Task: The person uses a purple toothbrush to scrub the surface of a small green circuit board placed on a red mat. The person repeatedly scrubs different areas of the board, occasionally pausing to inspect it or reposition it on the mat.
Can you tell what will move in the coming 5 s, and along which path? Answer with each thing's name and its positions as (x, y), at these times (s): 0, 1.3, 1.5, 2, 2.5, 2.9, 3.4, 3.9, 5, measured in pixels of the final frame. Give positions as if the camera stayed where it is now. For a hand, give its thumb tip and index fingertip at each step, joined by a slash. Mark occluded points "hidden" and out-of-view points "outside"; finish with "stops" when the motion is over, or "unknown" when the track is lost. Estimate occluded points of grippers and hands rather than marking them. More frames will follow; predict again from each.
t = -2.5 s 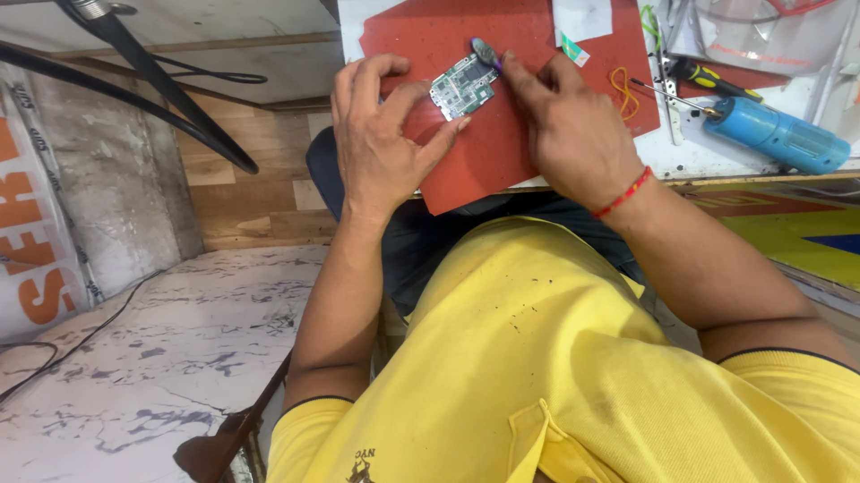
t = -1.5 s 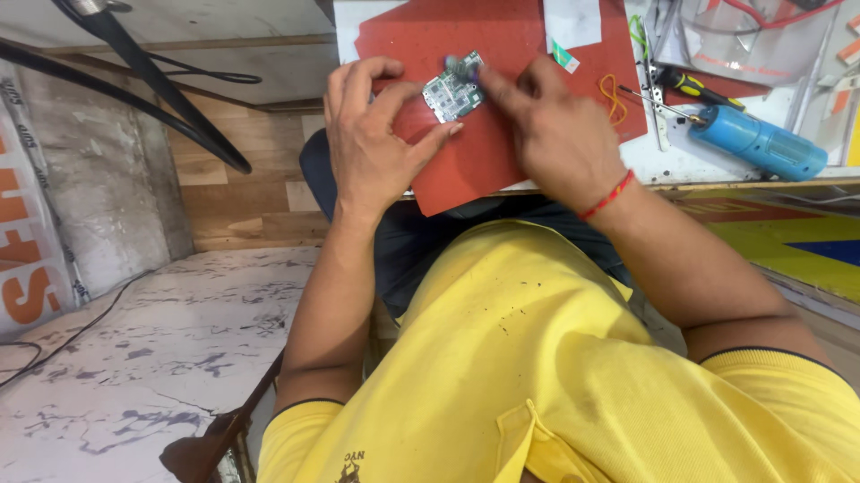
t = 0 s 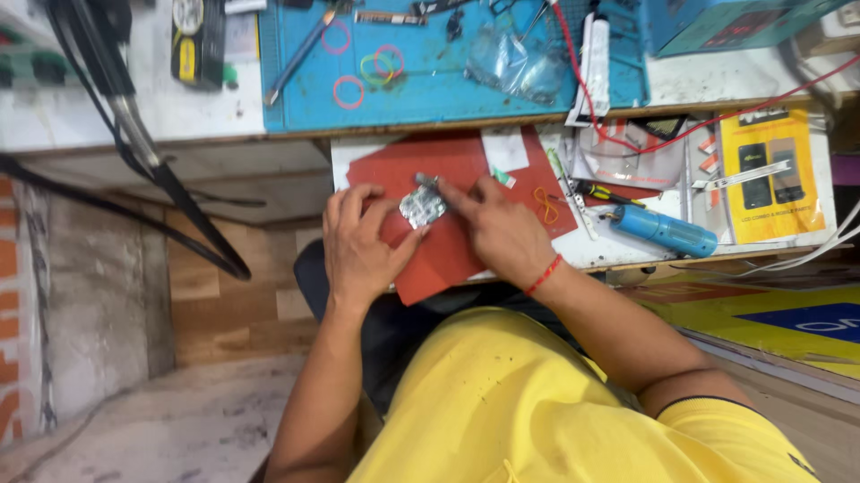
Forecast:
purple toothbrush: (437, 186) (436, 187) (442, 189) (431, 208) (426, 214) (444, 182) (451, 177) (436, 176) (428, 185)
right hand: (479, 219)/(441, 181) (477, 221)/(441, 184) (483, 220)/(446, 184) (471, 247)/(437, 202) (474, 246)/(427, 208) (480, 217)/(448, 177) (493, 217)/(461, 175) (480, 201)/(440, 170) (477, 207)/(435, 184)

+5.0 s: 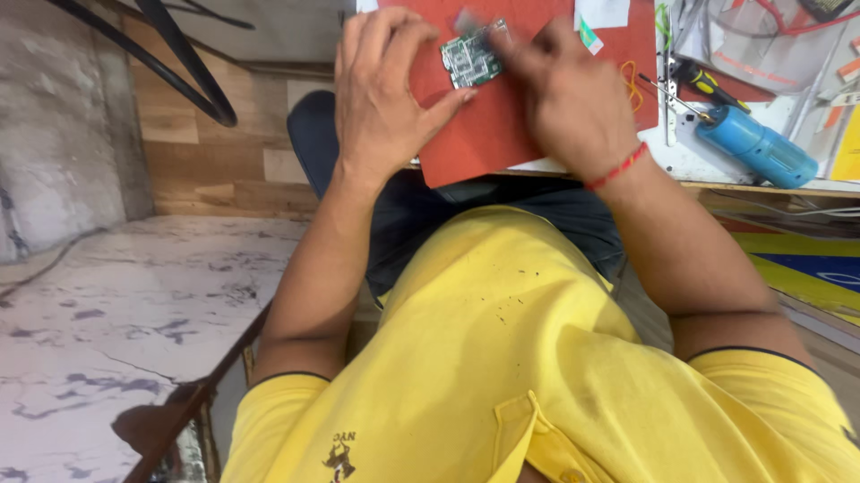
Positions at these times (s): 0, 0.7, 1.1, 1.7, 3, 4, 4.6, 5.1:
purple toothbrush: (484, 35) (463, 85) (518, 37) (501, 57) (504, 70) (490, 38) (478, 74) (495, 40)
left hand: (466, 92)/(435, 38) (462, 90)/(434, 42) (465, 103)/(440, 66) (460, 113)/(434, 74) (464, 115)/(438, 73) (467, 106)/(438, 65) stops
right hand: (540, 80)/(493, 35) (522, 122)/(469, 80) (545, 94)/(526, 28) (542, 121)/(509, 59) (544, 125)/(509, 67) (537, 95)/(496, 43) (528, 116)/(482, 73) (538, 79)/(503, 39)

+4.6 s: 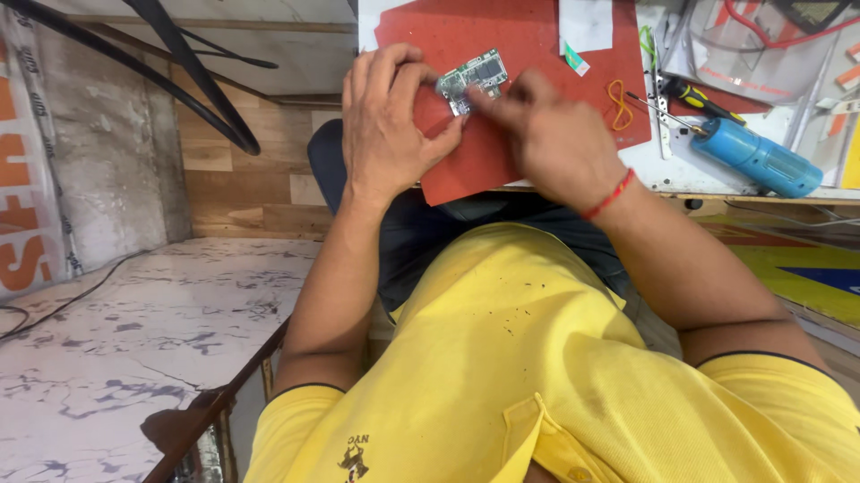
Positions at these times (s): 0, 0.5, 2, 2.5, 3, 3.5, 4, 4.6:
purple toothbrush: (470, 94) (484, 64) (486, 73) (489, 161) (447, 136) (453, 91) (443, 115) (411, 91)
small green circuit board: (472, 81) (473, 85) (459, 74) (462, 71) (462, 71) (451, 80) (454, 87) (459, 78)
left hand: (456, 120)/(430, 79) (459, 122)/(433, 82) (452, 108)/(424, 69) (470, 176)/(488, 196) (423, 188)/(431, 147) (408, 150)/(420, 105) (417, 160)/(423, 127) (406, 151)/(407, 119)
right hand: (517, 131)/(473, 93) (525, 98)/(492, 63) (519, 115)/(490, 72) (496, 166)/(491, 118) (507, 111)/(490, 69) (471, 110)/(491, 59) (487, 105)/(489, 70) (501, 76)/(494, 49)

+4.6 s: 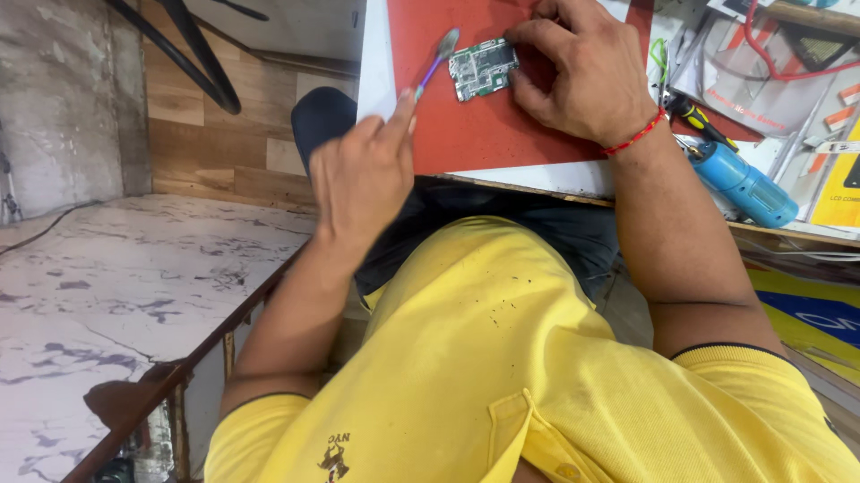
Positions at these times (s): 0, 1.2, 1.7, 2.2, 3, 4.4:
purple toothbrush: (429, 74) (466, 108) (451, 102) (460, 93) (470, 99) (467, 111)
small green circuit board: (484, 68) (482, 71) (488, 62) (482, 70) (518, 77) (492, 77)
left hand: (414, 137)/(420, 103) (429, 147)/(441, 113) (423, 146)/(429, 113) (430, 145)/(442, 107) (451, 147)/(456, 118) (443, 151)/(449, 122)
right hand: (524, 73)/(522, 42) (511, 89)/(519, 55) (519, 71)/(519, 28) (513, 77)/(510, 37) (534, 87)/(530, 46) (522, 85)/(521, 40)

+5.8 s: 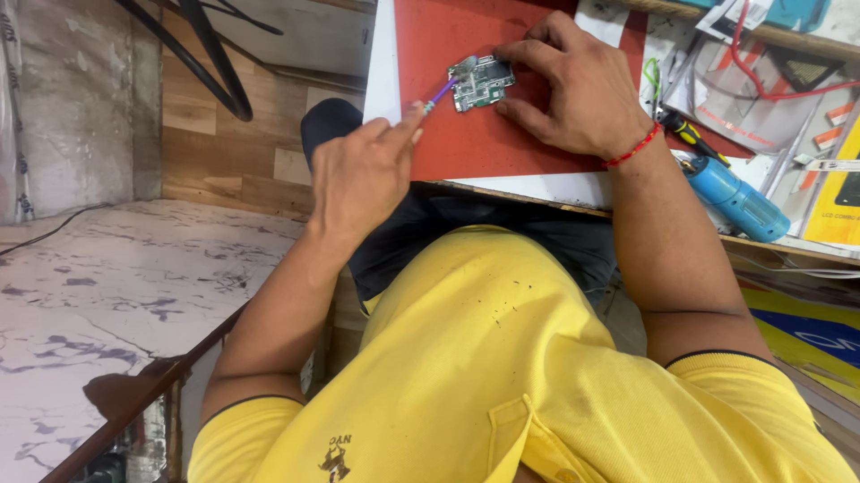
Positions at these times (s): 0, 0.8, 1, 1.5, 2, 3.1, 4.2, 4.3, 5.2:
purple toothbrush: (442, 93) (456, 121) (441, 116) (442, 114) (452, 119) (534, 107) (494, 61) (488, 41) (490, 60)
small green circuit board: (480, 81) (473, 80) (472, 80) (476, 82) (472, 83) (480, 83) (467, 64) (465, 68) (465, 72)
white paper piece: (601, 21) (601, 21) (601, 21) (601, 21) (601, 21) (531, 136) hidden hidden hidden
left hand: (417, 139)/(422, 111) (416, 153)/(429, 121) (409, 142)/(419, 111) (412, 147)/(420, 116) (415, 147)/(427, 117) (471, 118)/(464, 60) (469, 100)/(431, 30) (466, 103)/(433, 39) (467, 102)/(438, 44)
right hand: (506, 102)/(501, 53) (499, 100)/(502, 56) (499, 100)/(501, 54) (503, 105)/(498, 57) (504, 100)/(498, 53) (523, 149)/(545, 107) (531, 115)/(502, 52) (528, 111)/(500, 48) (531, 112)/(499, 62)

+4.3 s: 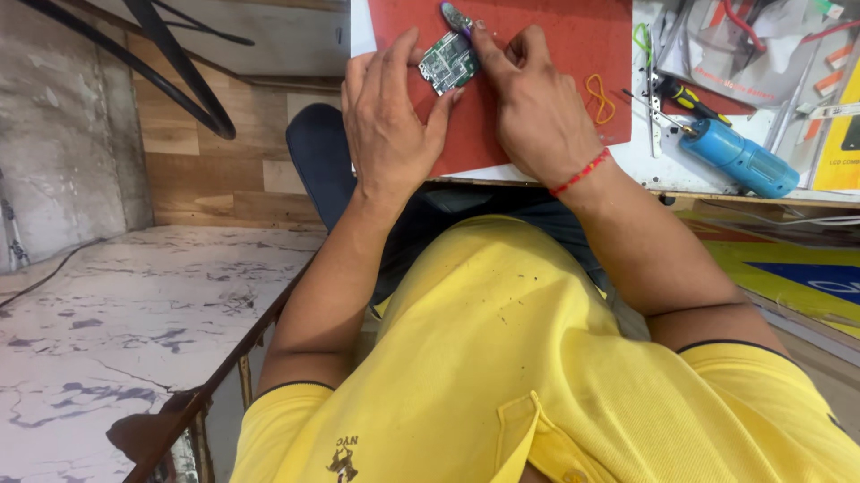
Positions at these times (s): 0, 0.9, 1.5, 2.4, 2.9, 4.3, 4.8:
purple toothbrush: (469, 32) (473, 51) (464, 58) (450, 77) (451, 76) (469, 62) (459, 62)
right hand: (517, 98)/(482, 38) (520, 98)/(482, 52) (511, 96)/(475, 51) (504, 109)/(460, 65) (503, 105)/(462, 65) (520, 105)/(486, 47) (520, 98)/(481, 48)

